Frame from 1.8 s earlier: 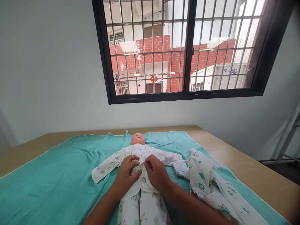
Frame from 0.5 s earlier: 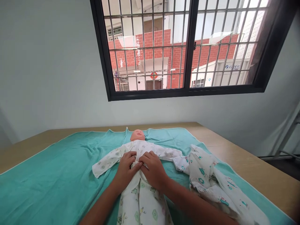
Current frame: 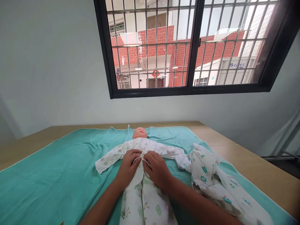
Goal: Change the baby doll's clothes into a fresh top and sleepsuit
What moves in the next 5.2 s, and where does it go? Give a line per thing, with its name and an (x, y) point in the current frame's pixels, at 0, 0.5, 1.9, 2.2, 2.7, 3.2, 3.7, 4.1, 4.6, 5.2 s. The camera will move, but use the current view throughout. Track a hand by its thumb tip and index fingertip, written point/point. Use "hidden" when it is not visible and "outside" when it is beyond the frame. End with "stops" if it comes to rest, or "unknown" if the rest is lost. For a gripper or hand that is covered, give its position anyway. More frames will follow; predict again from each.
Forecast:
left hand: (140, 158)/(143, 161) (141, 159)/(143, 160) (140, 158)/(141, 159) (140, 159)/(143, 157) (140, 161)/(143, 158) (139, 158)/(141, 159) (140, 157)/(141, 160) (140, 157)/(141, 158) (137, 158)/(131, 165) (130, 155)/(127, 161)
right hand: (145, 161)/(145, 164) (146, 161)/(142, 165) (145, 158)/(146, 158) (145, 159)/(143, 159) (144, 159)/(143, 160) (144, 160)/(143, 161) (144, 159)/(142, 161) (145, 160)/(144, 161) (158, 157)/(158, 155) (162, 149)/(162, 148)

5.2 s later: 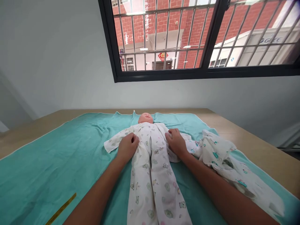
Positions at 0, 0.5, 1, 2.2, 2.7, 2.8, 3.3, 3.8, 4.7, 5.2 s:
baby doll: (149, 137) (149, 137) (149, 137) (144, 134) (146, 134) (146, 134) (148, 134) (156, 128) (155, 133) (156, 132)
white baby top with pale green print: (149, 131) (148, 130) (149, 130) (131, 144) (133, 142) (133, 142) (134, 143) (141, 138) (172, 140) (176, 141)
left hand: (137, 137)/(134, 143) (136, 137)/(133, 142) (134, 137)/(132, 141) (127, 137)/(122, 133) (125, 141)/(122, 136) (124, 142)/(121, 136) (124, 140)/(121, 137) (122, 139)/(121, 139) (136, 131)/(138, 129) (169, 135)/(171, 131)
right hand: (169, 134)/(168, 133) (166, 136)/(168, 138) (176, 131)/(177, 133) (132, 138)/(125, 135) unknown

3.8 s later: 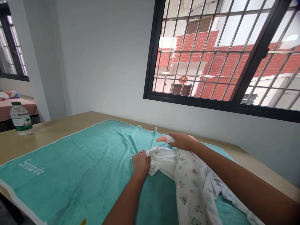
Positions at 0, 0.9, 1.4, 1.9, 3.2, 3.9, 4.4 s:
baby doll: (191, 157) (189, 163) (183, 159) (163, 152) (166, 160) stops
white baby top with pale green print: (165, 161) (199, 174) (203, 177) (193, 176) (204, 181) stops
white baby pants with pale green print: (194, 191) (194, 191) (194, 191) (194, 191) (177, 201) (177, 203) (178, 208)
left hand: (147, 156)/(145, 156) (170, 155)/(170, 152) (199, 168)/(200, 163) (181, 149)/(179, 148) (170, 154)/(166, 149) (165, 156)/(162, 162) (163, 178)/(159, 175)
right hand: (169, 145)/(171, 142) (221, 175)/(219, 176) (232, 179)/(229, 180) (245, 178)/(241, 181) (178, 187)/(181, 159) (177, 169)/(184, 179) (181, 174)/(187, 189)

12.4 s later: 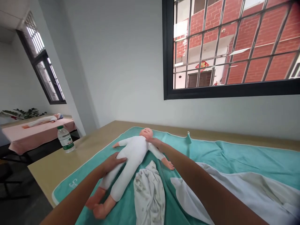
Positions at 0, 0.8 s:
baby doll: (134, 152) (135, 163)
white baby top with pale green print: (239, 194) (265, 223)
left hand: (127, 157)/(126, 156) (210, 186)/(208, 186)

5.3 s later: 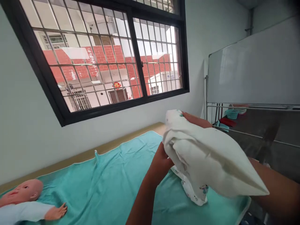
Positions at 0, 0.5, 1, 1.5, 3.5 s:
white baby top with teal print: (206, 156) (113, 164) (106, 202) (114, 207) (122, 188)
left hand: (175, 151)/(173, 143) (64, 169)/(78, 156) (50, 177)/(63, 181) (90, 180)/(90, 181) (98, 186)/(101, 180)
right hand: (177, 117)/(171, 116) (124, 141)/(130, 143) (116, 148)/(126, 149) (134, 179)/(136, 177) (135, 169)/(132, 167)

